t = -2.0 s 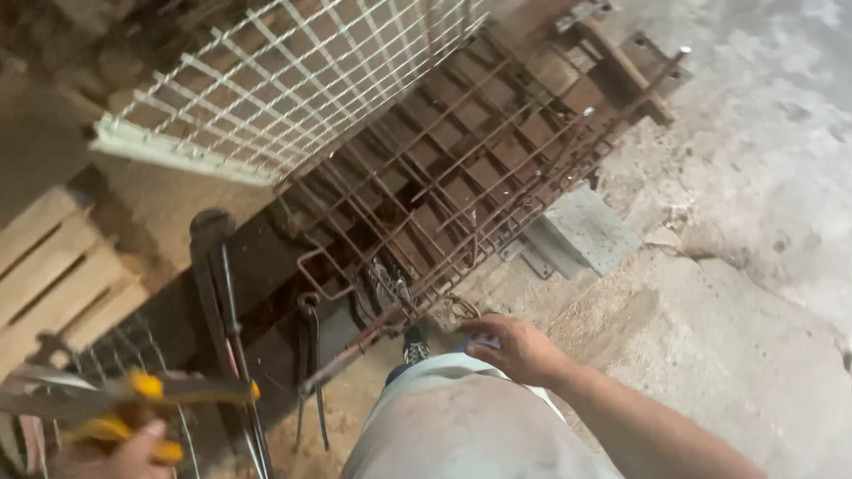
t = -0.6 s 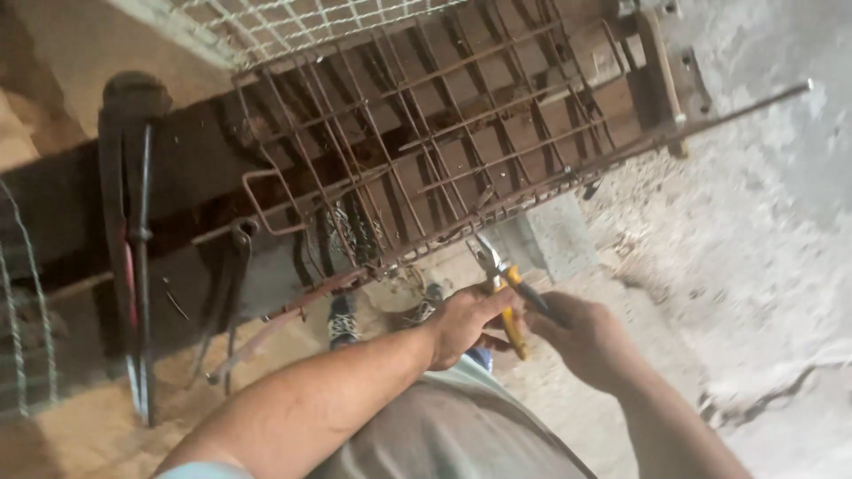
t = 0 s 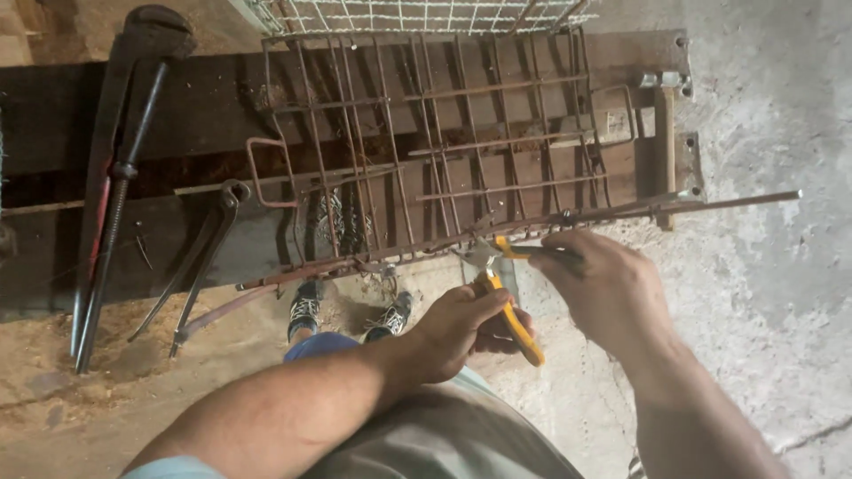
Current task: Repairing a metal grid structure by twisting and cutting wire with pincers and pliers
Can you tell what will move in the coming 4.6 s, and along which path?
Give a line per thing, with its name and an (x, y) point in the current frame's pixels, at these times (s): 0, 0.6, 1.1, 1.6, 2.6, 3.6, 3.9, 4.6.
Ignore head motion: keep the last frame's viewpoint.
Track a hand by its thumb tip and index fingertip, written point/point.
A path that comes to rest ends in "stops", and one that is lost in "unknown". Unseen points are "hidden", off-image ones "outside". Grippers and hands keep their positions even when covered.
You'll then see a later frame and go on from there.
yellow-handled pliers: (497, 266) (486, 263) (483, 267) (480, 273) (479, 286) (466, 285) (467, 290) (465, 311)
left hand: (511, 290)/(512, 303) (489, 274)/(501, 288) (486, 278)/(507, 292) (483, 285)/(500, 303) (502, 313)/(502, 321) (489, 310)/(477, 315) (476, 306)/(484, 312) (458, 345)/(458, 345)
right hand: (532, 266)/(539, 245) (505, 274)/(524, 233) (494, 355)/(515, 275) (480, 335)/(503, 317) (477, 357)/(485, 344) (470, 347)/(480, 334) (471, 356)/(468, 363) (508, 362)/(490, 366)

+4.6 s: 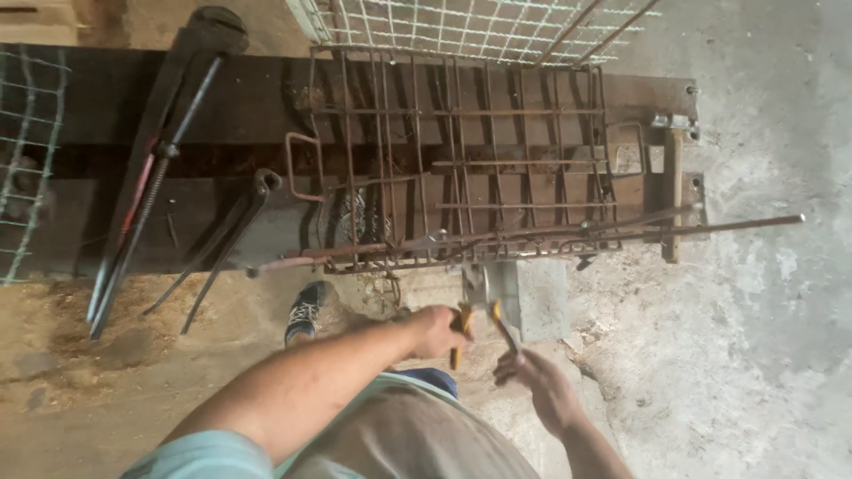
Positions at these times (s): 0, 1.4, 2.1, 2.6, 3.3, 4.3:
yellow-handled pliers: (478, 310) (211, 210) (207, 195) stops
rusty metal grid structure with protruding rods: (466, 186) (466, 186) (480, 191) (474, 193) (482, 189) (485, 190)
left hand: (468, 342)/(468, 342) (188, 228)/(182, 209) (199, 222)/(199, 193) (212, 224)/(205, 192) (212, 229)/(203, 193) (202, 228)/(195, 191)
right hand: (517, 363)/(497, 367) (422, 265)/(428, 262) (433, 252)/(423, 255) (438, 261)/(445, 260) (435, 253)/(432, 256) (429, 258)/(434, 259)

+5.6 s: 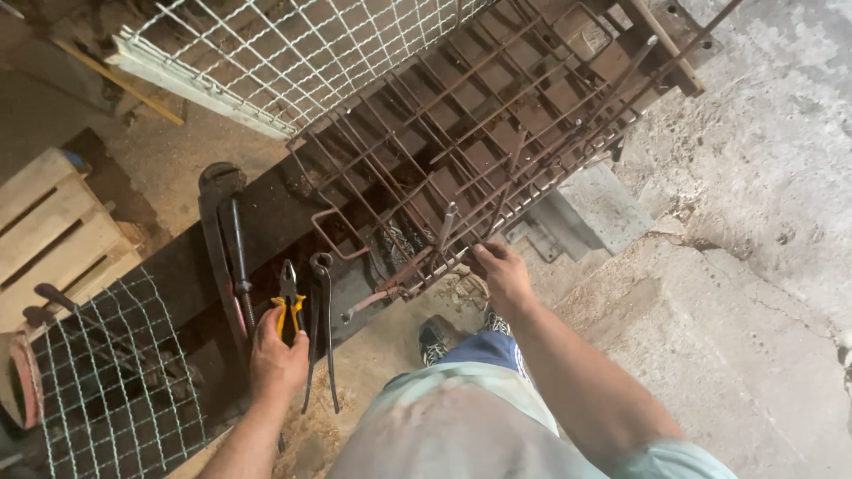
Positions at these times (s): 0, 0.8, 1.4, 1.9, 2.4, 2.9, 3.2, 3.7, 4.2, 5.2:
rusty metal grid structure with protruding rods: (475, 162) (451, 166) (451, 166) (451, 166) (451, 166) (451, 166) (459, 169) (459, 170) (455, 168) (469, 163)
left hand: (302, 333)/(280, 307) (315, 438)/(317, 413) (280, 399)/(258, 392) (273, 379)/(275, 379) (422, 376)/(428, 363) (490, 304)/(496, 299) (482, 287)/(486, 281) (476, 260)/(483, 257) (475, 259)/(481, 255) (491, 265)/(505, 273)
right hand: (480, 248)/(475, 245) (495, 292)/(495, 289) (506, 338)/(508, 330) (494, 362)/(496, 346) (516, 321)/(509, 310) (513, 246)/(502, 226) (495, 249)/(512, 237) (503, 233)/(507, 229) (479, 237)/(463, 223) (495, 232)/(502, 238)

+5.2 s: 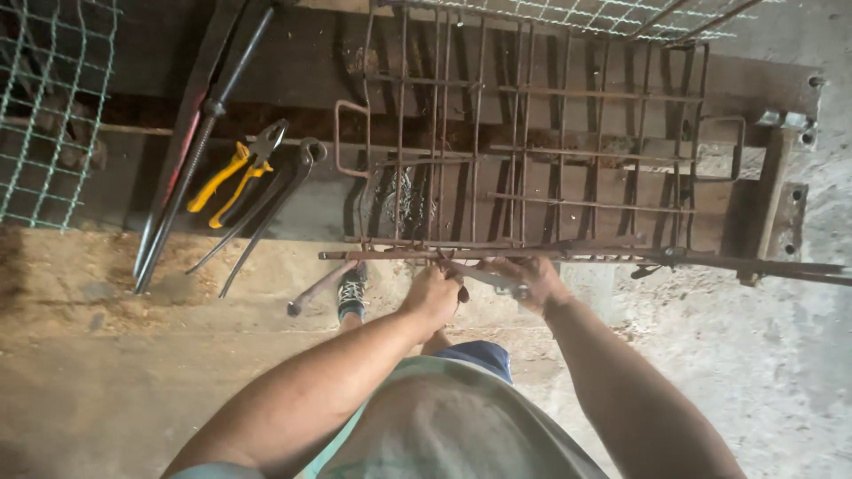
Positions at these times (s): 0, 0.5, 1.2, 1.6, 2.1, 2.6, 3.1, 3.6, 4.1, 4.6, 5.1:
rusty metal grid structure with protruding rods: (526, 180) (538, 173) (536, 175) (542, 177) (542, 178) (540, 173) (542, 170) (548, 171) (549, 165) (546, 170) (540, 164)
left hand: (464, 284)/(469, 300) (463, 292)/(466, 303) (458, 294)/(465, 301) (462, 296)/(466, 302) (467, 284)/(467, 296) (476, 272)/(480, 279) (474, 283)/(484, 276) (494, 253)/(478, 259) (502, 236)/(493, 240) (522, 243)/(496, 210) (506, 234)/(493, 232)
right hand: (491, 258)/(491, 266) (485, 283)/(484, 271) (463, 278)/(471, 282) (463, 277)/(477, 262) (462, 276)/(478, 266) (461, 269)/(477, 262) (467, 269)/(483, 260) (482, 293)/(479, 280) (466, 274)/(489, 265) (470, 274)/(490, 269) (470, 276)/(485, 264)

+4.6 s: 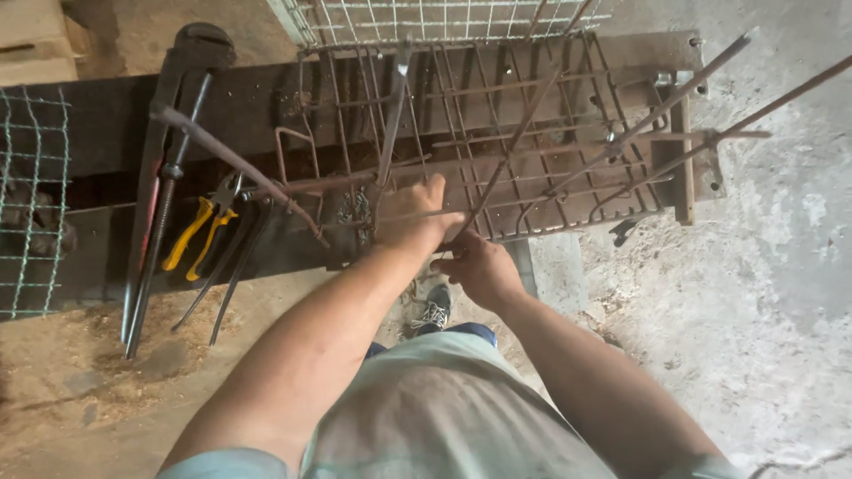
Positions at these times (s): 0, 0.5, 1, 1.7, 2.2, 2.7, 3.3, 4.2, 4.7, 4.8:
rusty metal grid structure with protruding rods: (473, 160) (467, 155) (474, 156) (481, 146) (459, 150) (467, 147) (474, 155) (431, 152) (452, 145) (454, 145)
left hand: (469, 226)/(441, 204) (455, 223)/(444, 224) (451, 225)/(446, 228) (445, 228)/(456, 220) (450, 251)/(455, 231) (439, 246)/(449, 229) (439, 238)/(450, 226) (404, 211)/(423, 207) (437, 184)/(445, 198) (443, 189)/(448, 198)
right hand: (431, 264)/(449, 257) (431, 265)/(444, 253) (429, 266)/(443, 248) (429, 261)/(443, 252) (434, 267)/(441, 253) (430, 267)/(437, 251) (424, 265)/(439, 255) (416, 262)/(431, 253) stops

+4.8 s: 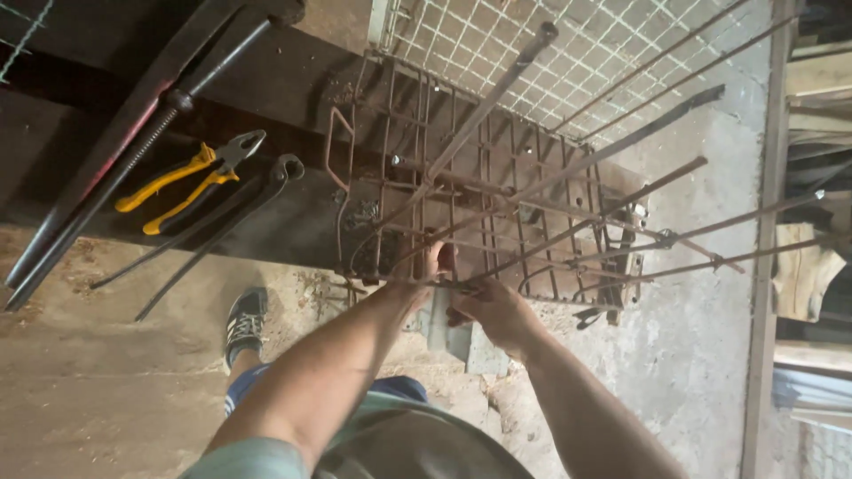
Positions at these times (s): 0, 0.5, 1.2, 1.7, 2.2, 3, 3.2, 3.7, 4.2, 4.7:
rusty metal grid structure with protruding rods: (490, 200) (488, 197) (483, 226) (484, 230) (481, 225) (496, 237) (492, 237) (484, 234) (492, 230) (510, 230)
left hand: (451, 231)/(445, 240) (427, 272)/(430, 287) (421, 320)/(421, 336) (437, 311)/(435, 335) (435, 305)/(437, 316) (443, 319)/(437, 331) (444, 321)/(435, 326) (444, 328)/(442, 330) (448, 318)/(439, 331) (417, 354)/(410, 358)
right hand: (451, 298)/(450, 299) (456, 296)/(458, 294) (437, 307)/(434, 304) (434, 303)/(439, 297) (424, 301)/(431, 294) (440, 315)/(452, 296) (437, 303)/(439, 297) (444, 305)/(436, 290) (440, 303)/(443, 303) (454, 315)/(466, 321)

